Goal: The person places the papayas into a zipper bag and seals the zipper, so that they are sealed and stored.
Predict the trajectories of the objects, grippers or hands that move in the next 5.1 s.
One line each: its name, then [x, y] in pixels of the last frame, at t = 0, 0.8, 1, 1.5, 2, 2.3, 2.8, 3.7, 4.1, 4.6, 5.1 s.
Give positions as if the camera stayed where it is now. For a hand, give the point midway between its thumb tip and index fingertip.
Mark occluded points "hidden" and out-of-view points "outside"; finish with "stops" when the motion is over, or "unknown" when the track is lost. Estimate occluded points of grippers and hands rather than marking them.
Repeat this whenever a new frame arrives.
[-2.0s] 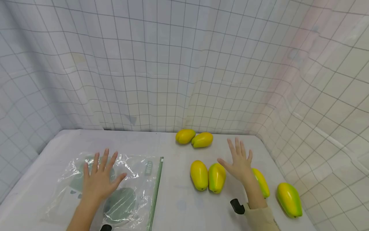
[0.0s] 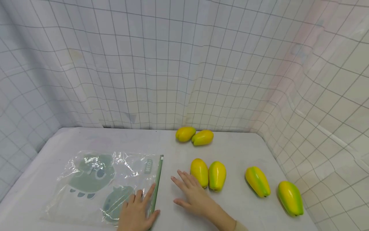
clear zipper bag with green dinosaur print: [107, 187] [107, 187] [107, 187] [106, 186] [107, 186] [106, 186] [106, 186] [111, 180] [114, 177] [116, 174] [120, 167]
left hand: [153, 197] [150, 198] [151, 199] [149, 200] [147, 202] [148, 203] [148, 203] [141, 201] [142, 199] [139, 195] [139, 188]
right hand: [167, 188] [158, 193] [156, 192] unknown

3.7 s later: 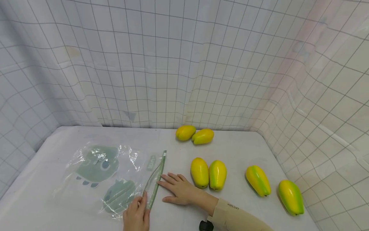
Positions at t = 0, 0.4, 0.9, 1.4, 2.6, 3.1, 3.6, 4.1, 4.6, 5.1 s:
clear zipper bag with green dinosaur print: [111, 180] [113, 177] [115, 174] [119, 167] [121, 161] stops
left hand: [141, 200] [142, 198] [139, 195] [139, 188] [140, 179] stops

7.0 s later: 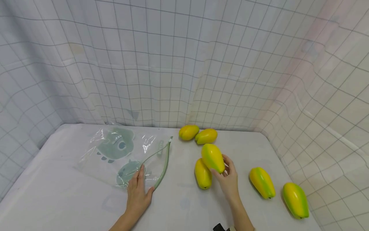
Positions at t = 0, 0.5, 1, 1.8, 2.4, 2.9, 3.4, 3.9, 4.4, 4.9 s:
yellow papaya with green stripe: [213, 158] [191, 160] [172, 164] [163, 162] [159, 158] [158, 156] [156, 155] [153, 152] stops
right hand: [210, 161] [189, 162] [171, 165] [161, 163] [158, 159] [157, 159] [157, 157] [155, 156] [154, 154] [160, 155]

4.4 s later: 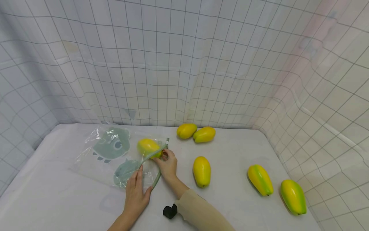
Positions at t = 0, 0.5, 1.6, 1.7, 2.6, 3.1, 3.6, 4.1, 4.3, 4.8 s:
yellow papaya: [202, 171] [202, 171] [202, 171] [202, 171] [202, 171] [203, 170] [203, 168] [202, 168] [200, 167] [185, 164]
right hand: [152, 153] [158, 154] [204, 168] [205, 170] [199, 177] [201, 176] [202, 174] [202, 171] [200, 170] [186, 167]

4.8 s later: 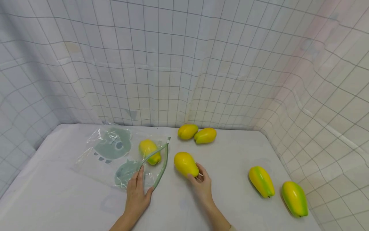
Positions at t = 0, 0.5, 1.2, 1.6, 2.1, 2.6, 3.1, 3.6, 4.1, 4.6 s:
yellow papaya: [186, 165] [174, 164] [166, 161] [162, 159] [160, 156] [158, 153] [156, 151] [154, 150] [152, 148] [150, 148]
right hand: [187, 168] [174, 166] [167, 163] [162, 162] [158, 159] [155, 156] [154, 156] [152, 154] [151, 155] [149, 156]

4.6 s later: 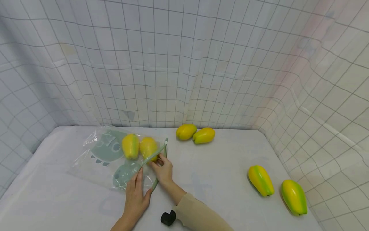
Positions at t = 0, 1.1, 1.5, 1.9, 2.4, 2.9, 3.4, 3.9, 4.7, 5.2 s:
yellow papaya with green stripe: [261, 181] [261, 181] [261, 181] [261, 181] [261, 181] [261, 181] [261, 180] [260, 180] [253, 173] [234, 166]
right hand: [147, 157] [186, 153] [218, 153] [240, 158] [259, 170] [263, 180] [260, 184] [260, 184] [253, 177] [233, 170]

